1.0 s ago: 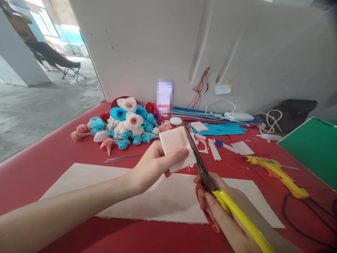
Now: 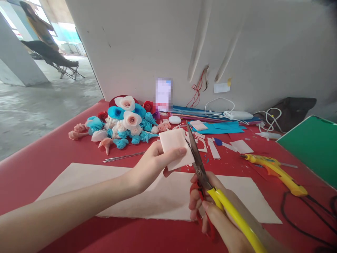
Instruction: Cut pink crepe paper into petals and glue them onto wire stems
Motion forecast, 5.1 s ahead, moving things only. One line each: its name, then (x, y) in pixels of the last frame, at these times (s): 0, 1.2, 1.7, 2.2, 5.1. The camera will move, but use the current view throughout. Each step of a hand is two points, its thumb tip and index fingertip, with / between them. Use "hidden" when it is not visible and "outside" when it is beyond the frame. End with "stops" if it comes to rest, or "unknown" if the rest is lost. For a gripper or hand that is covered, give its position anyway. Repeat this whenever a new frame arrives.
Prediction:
scissors with yellow and red handles: (207, 186) (212, 165) (209, 176) (208, 181) hidden
folded pink crepe paper stack: (176, 148) (181, 154) (173, 142) (174, 145) (184, 147)
left hand: (189, 151)/(179, 163) (192, 155)/(186, 174) (184, 144)/(173, 167) (186, 151)/(176, 163) (194, 152)/(173, 177)
right hand: (193, 195)/(190, 183) (201, 177)/(195, 177) (205, 190)/(195, 176) (197, 185)/(191, 180) unknown

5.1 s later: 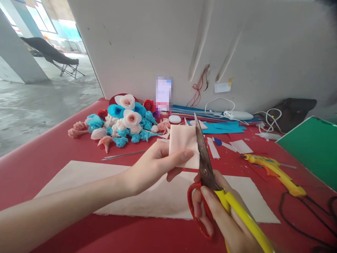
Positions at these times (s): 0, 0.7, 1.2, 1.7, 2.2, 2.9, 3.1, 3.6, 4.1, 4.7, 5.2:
scissors with yellow and red handles: hidden (216, 178) (207, 183) (213, 179) (216, 177) (216, 173) (220, 153) (210, 160) (228, 149) (226, 147) (229, 153)
folded pink crepe paper stack: (184, 146) (181, 132) (180, 135) (187, 146) (187, 144) (183, 138) (180, 140) (193, 178) (201, 176) (199, 174) (198, 180)
left hand: (194, 151)/(172, 176) (183, 139)/(160, 160) (185, 142)/(164, 167) (192, 151)/(169, 176) (194, 151)/(172, 176) (183, 144)/(164, 165) (180, 145)/(169, 161) (181, 183)/(174, 187) (199, 173)/(188, 191) (203, 187)/(193, 197) (209, 189)/(203, 208)

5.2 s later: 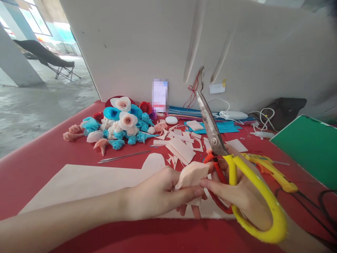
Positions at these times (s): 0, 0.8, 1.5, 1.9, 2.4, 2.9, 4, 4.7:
scissors with yellow and red handles: (221, 153) (229, 144) (206, 172) (206, 173) (205, 175) (203, 180) (207, 182) (203, 179)
folded pink crepe paper stack: (193, 179) (192, 189) (172, 142) (171, 142) (171, 142) (172, 144) (171, 141) (176, 150)
left hand: (203, 188)/(198, 207) (202, 194)/(204, 218) (184, 143)/(169, 174) (184, 143)/(169, 176) (182, 142)/(166, 178) (184, 146)/(167, 183) (181, 142)/(170, 170) (187, 152)/(183, 182)
right hand: (200, 177)/(203, 158) (205, 159)/(210, 153) (196, 184)/(190, 170) (196, 183)/(188, 170) (194, 180)/(189, 176) (189, 181)/(185, 181) (193, 184)/(188, 194) (188, 182)/(182, 180)

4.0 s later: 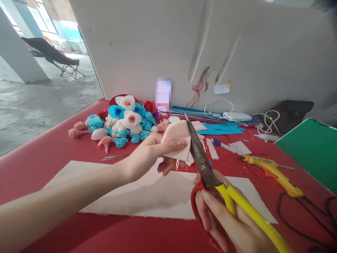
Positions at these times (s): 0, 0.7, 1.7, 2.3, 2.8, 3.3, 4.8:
scissors with yellow and red handles: (212, 183) (208, 180) (211, 180) (206, 177) stops
folded pink crepe paper stack: (177, 141) (181, 149) (174, 144) (172, 146) (174, 150) (174, 147) (171, 148)
left hand: (186, 142)/(175, 170) (193, 152)/(188, 182) (181, 148)/(175, 159) (181, 150)/(175, 159) (180, 157)/(173, 164) (178, 152)/(181, 157) (174, 156)/(151, 154)
right hand: (198, 185)/(192, 194) (192, 183)/(185, 180) (197, 183)/(194, 187) (197, 201)/(189, 182) (196, 183)/(198, 197) (192, 181)/(190, 190) (197, 187)/(196, 191)

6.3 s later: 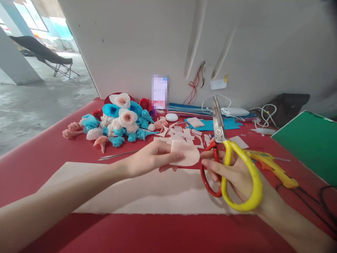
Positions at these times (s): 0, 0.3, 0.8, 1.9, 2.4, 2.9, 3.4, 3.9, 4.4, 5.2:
scissors with yellow and red handles: (221, 142) (224, 143) (247, 153) hidden hidden (216, 181) (215, 182) (215, 184) (216, 184) (213, 178)
folded pink crepe paper stack: (185, 153) (191, 166) (198, 186) (189, 162) (180, 149) (172, 139) (173, 142) (175, 144) (175, 143) (173, 140)
left hand: (187, 156)/(172, 174) (194, 176)/(183, 189) (199, 181)/(193, 208) (201, 172)/(201, 193) (196, 158)/(198, 176) (190, 145)/(189, 158) (193, 150)/(191, 164) (194, 152)/(193, 166) (193, 151)/(190, 166) (184, 145)/(179, 155)
right hand: (199, 161)/(204, 157) (201, 166)/(207, 152) (207, 165)/(221, 149) unknown

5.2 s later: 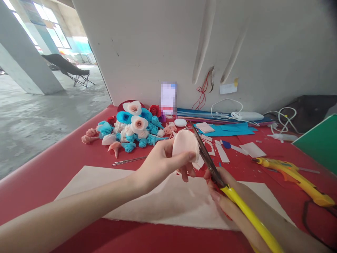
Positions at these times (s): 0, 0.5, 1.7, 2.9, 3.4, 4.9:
scissors with yellow and red handles: (229, 190) (227, 186) hidden (237, 166) (226, 184) (224, 192)
folded pink crepe paper stack: (185, 148) (186, 148) (191, 156) (199, 182) (174, 139) (177, 147)
left hand: (197, 153)/(192, 164) (200, 155)/(193, 169) (203, 165)/(197, 180) (221, 194)/(214, 210) (195, 141)/(189, 166) (198, 150)/(195, 178)

